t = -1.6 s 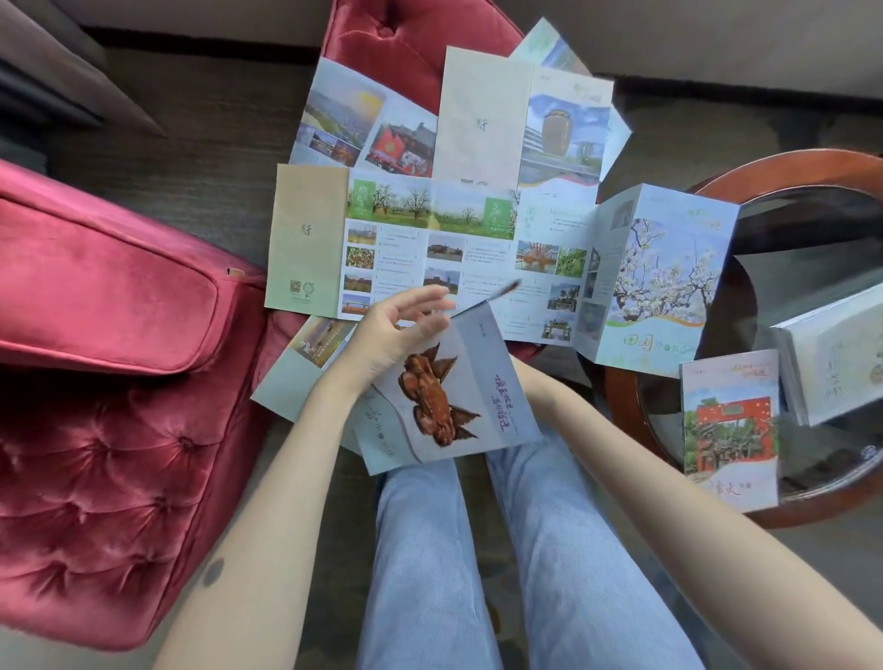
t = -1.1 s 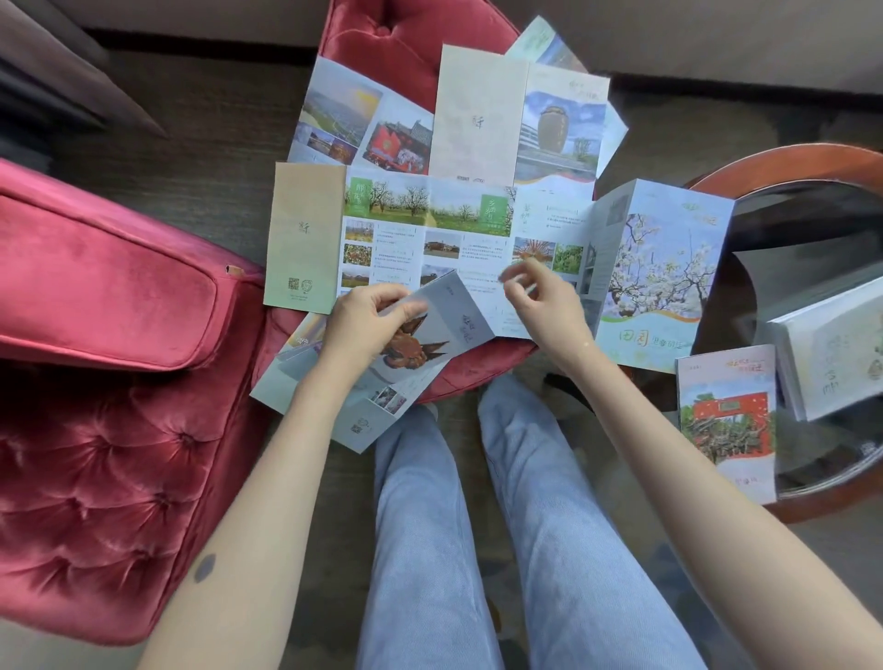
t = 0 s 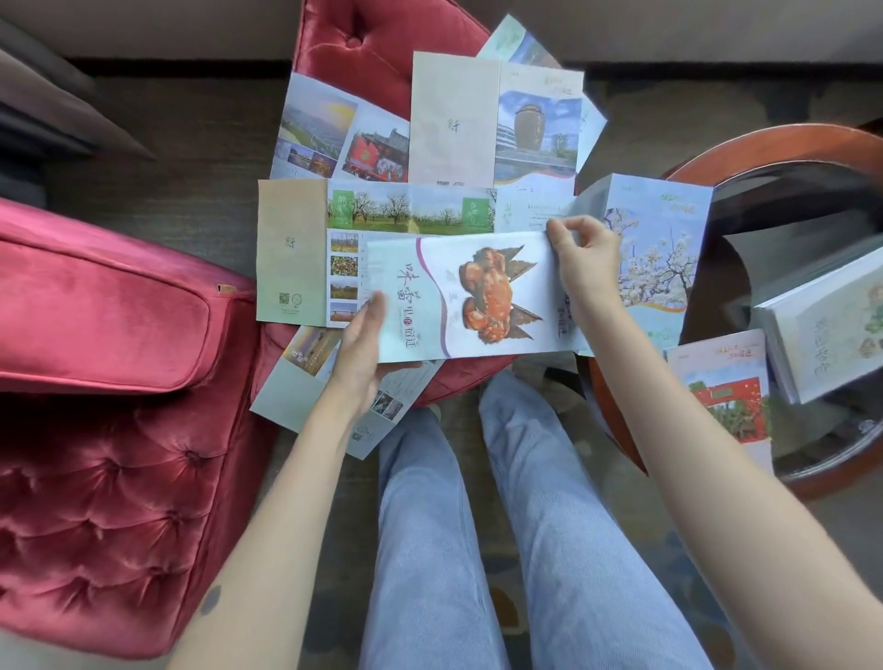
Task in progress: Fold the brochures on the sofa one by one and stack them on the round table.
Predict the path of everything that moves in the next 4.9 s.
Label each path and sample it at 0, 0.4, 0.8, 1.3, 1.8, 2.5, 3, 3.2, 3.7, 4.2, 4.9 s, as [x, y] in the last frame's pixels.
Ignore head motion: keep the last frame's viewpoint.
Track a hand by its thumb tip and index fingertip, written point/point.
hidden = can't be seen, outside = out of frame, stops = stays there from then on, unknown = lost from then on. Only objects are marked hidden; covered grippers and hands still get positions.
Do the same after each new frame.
brochure with roast meat cover: [476, 296] [506, 273] [639, 263] [696, 397] [689, 403] [688, 406] [700, 410] [695, 411] [720, 416] [733, 416] [733, 416]
brochure with white blossom cover: [476, 221] [476, 221] [476, 221] [476, 221] [476, 221] [476, 221] [476, 221] [476, 221] [476, 221] [498, 267] [434, 276]
left hand: [387, 292]/[406, 289] [442, 311]/[431, 287] [593, 307]/[589, 287] [687, 429]/[681, 421] [677, 440]/[664, 434] [695, 454]/[681, 450] [675, 403]/[734, 392] [672, 407]/[733, 393] [724, 363]/[748, 345] [601, 301]/[561, 294] [428, 326]/[423, 309]
right hand: [548, 220]/[545, 229] [608, 191]/[600, 202] [637, 307]/[630, 301] [743, 409]/[743, 397] [759, 411]/[772, 384] [763, 427]/[776, 397] [715, 432]/[769, 423] [689, 441]/[761, 425] [718, 413]/[767, 391] [685, 341]/[695, 314] [523, 284]/[523, 288]

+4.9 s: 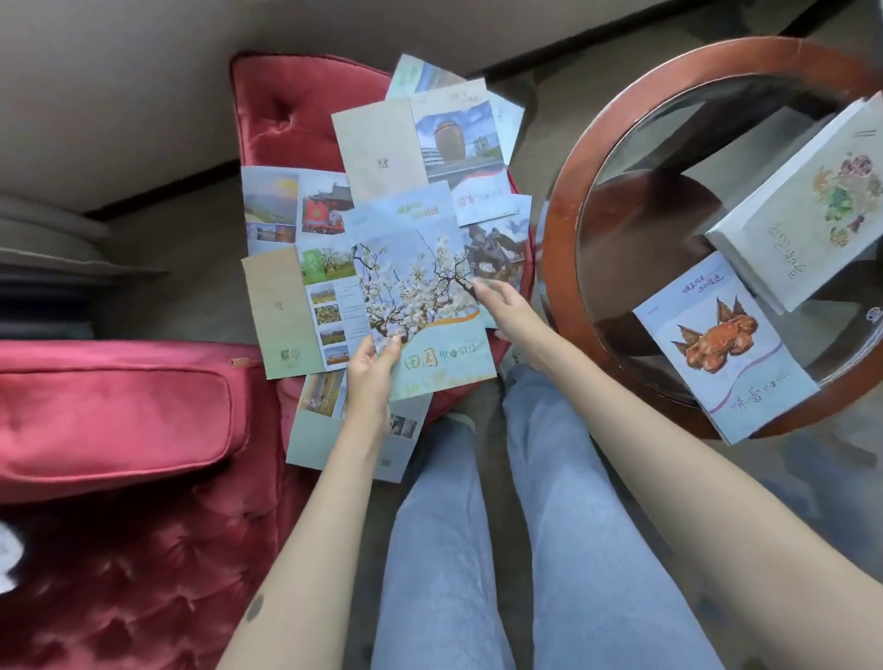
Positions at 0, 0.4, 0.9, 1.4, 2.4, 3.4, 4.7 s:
brochure with white blossom cover: [393, 297] [388, 328] [359, 373] [375, 384] [386, 347] [659, 351] [732, 351]
left hand: [399, 341]/[393, 328] [384, 373]/[349, 352] [346, 418]/[338, 409] [363, 431]/[305, 398] [372, 383]/[367, 363] [658, 285]/[645, 295] [700, 256]/[695, 245]
right hand: [469, 280]/[481, 283] [426, 321]/[401, 338] [405, 337]/[407, 345] [378, 404]/[371, 391] [421, 410]/[416, 388] [713, 369]/[709, 344] [745, 407]/[758, 428]

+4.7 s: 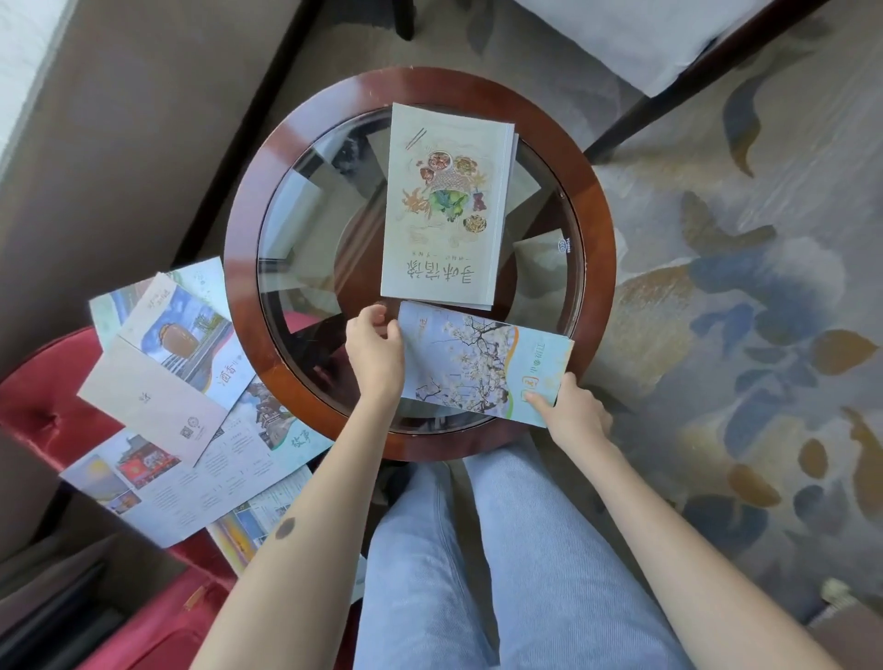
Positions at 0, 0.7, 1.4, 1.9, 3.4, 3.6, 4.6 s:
brochure with white blossom cover: [480, 363] [459, 387] [459, 387] [459, 387] [459, 387] [459, 387] hidden
brochure with wine jar cover: [168, 366] [168, 366] [168, 366] [169, 369] [135, 463] [182, 482] [471, 367]
left hand: [387, 322]/[384, 308] [273, 398]/[277, 377] [150, 540]/[151, 521] [174, 455]/[161, 454] [138, 562]/[161, 526] [195, 534]/[207, 505] [397, 392]/[400, 399]
right hand: [532, 388]/[562, 388] [443, 362]/[452, 392] [203, 443]/[225, 447] [211, 350]/[226, 319] [172, 508]/[181, 506] [223, 486]/[216, 470] [511, 341]/[515, 331]

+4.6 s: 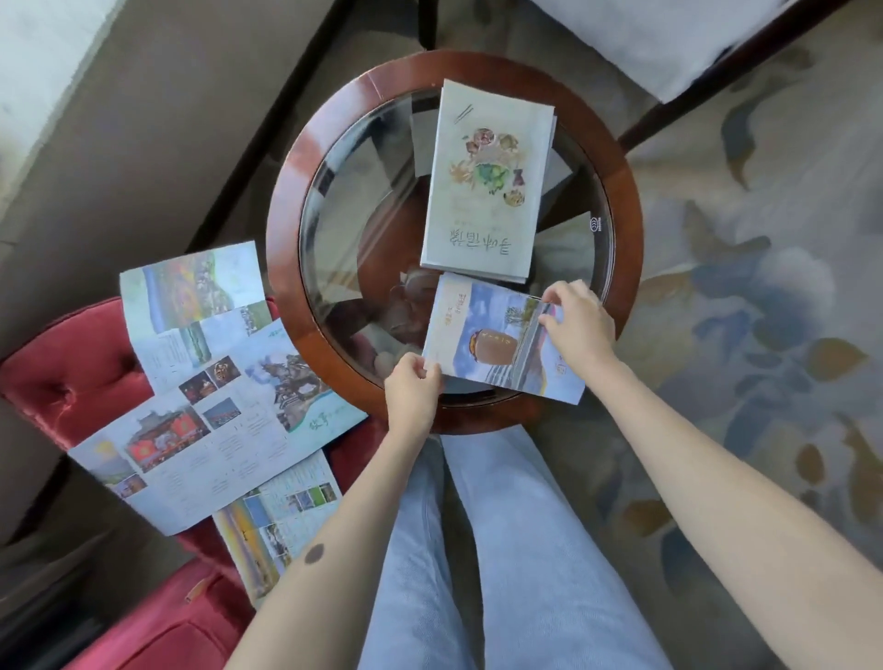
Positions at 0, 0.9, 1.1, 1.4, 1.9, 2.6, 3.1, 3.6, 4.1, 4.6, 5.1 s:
brochure with wine jar cover: [504, 338] [506, 338] [507, 338] [506, 337] [508, 337] [518, 323] stops
brochure with horse statue cover: [218, 428] [218, 428] [218, 428] [218, 428] [218, 428] [218, 428] [218, 428] [214, 429] [199, 437] [208, 456] [246, 496]
left hand: [432, 360]/[434, 368] [490, 341]/[492, 286] [493, 342]/[494, 286] [496, 340]/[494, 284] [465, 356]/[446, 295] [350, 361]/[358, 333] [236, 477]/[219, 451] [265, 450]/[229, 441] [231, 438]/[231, 431] [246, 483]/[239, 461] [287, 510]/[286, 504]
right hand: [543, 313]/[547, 304] [503, 357]/[525, 302] [535, 371]/[566, 307] [562, 382]/[596, 308] [536, 398]/[559, 316] [394, 342]/[390, 320] [289, 445]/[288, 422] [312, 384]/[334, 356] [284, 409]/[288, 402] [277, 404]/[296, 405] [282, 420]/[277, 453]

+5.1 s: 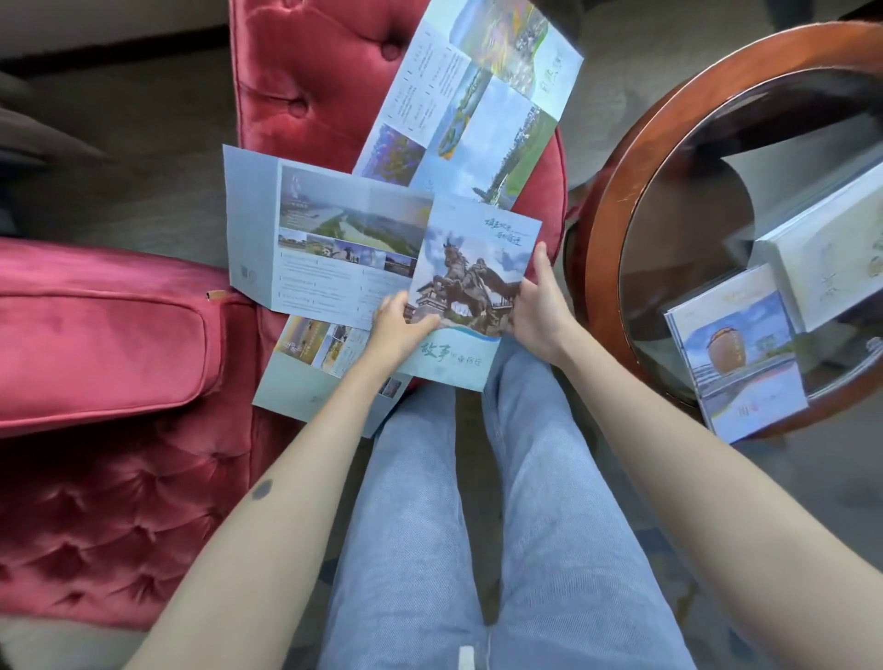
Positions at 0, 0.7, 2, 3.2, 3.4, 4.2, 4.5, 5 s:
brochure with horse statue cover: [400, 269] [443, 266] [463, 256] [638, 235] [672, 253] [743, 365] [732, 362] [763, 368]
left hand: [437, 317]/[424, 309] [339, 275]/[288, 253] [383, 270]/[388, 262] [638, 280]/[637, 248] [653, 272]/[661, 273] [701, 315]/[699, 310] [692, 311]/[691, 300] [788, 366]/[811, 341]
right hand: [534, 245]/[472, 263] [551, 291]/[547, 272] [508, 267]/[499, 249] [668, 310]/[679, 294] [685, 336]/[703, 319] [754, 427]/[776, 429] [743, 422]/[767, 422] [753, 376]/[820, 355]

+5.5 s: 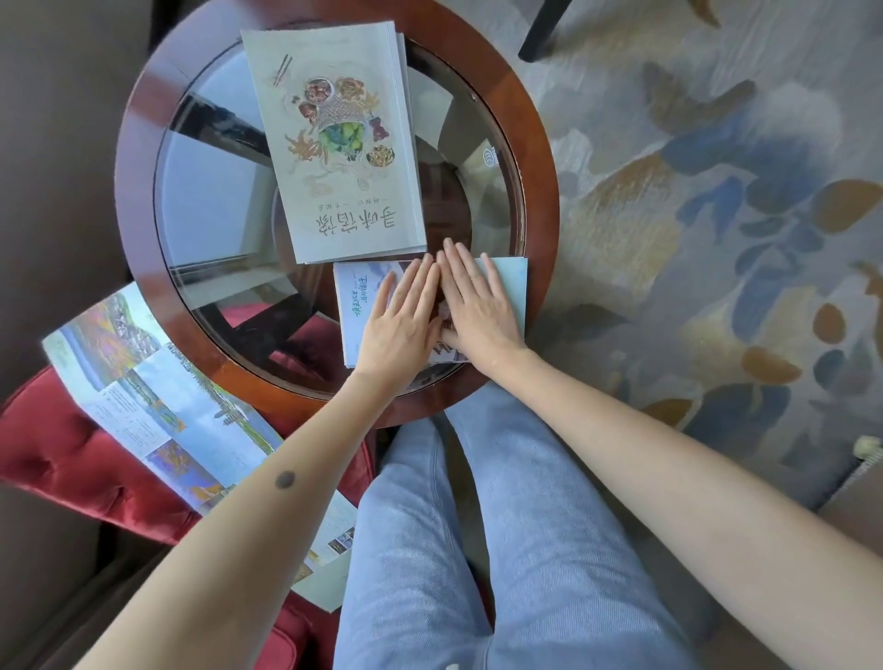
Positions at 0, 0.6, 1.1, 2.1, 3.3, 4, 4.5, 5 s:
brochure with horse statue cover: [432, 311] [428, 317] [436, 316] [403, 325] stops
brochure with lake landscapes: [200, 439] [200, 439] [200, 439] [200, 439] [257, 442] [199, 483] [191, 504] [231, 509]
left hand: [436, 313]/[429, 267] [371, 330]/[354, 279] [416, 369]/[421, 318] [253, 480]/[256, 460] [299, 579]/[289, 580] [219, 628]/[217, 621] [115, 636]/[142, 592] [185, 613]/[167, 603]
right hand: [435, 318]/[447, 250] [471, 325]/[495, 249] [463, 356]/[476, 274] [288, 452]/[277, 435] [271, 468]/[299, 447] [203, 525]/[219, 522] [240, 594]/[238, 595] [207, 493]/[231, 478]

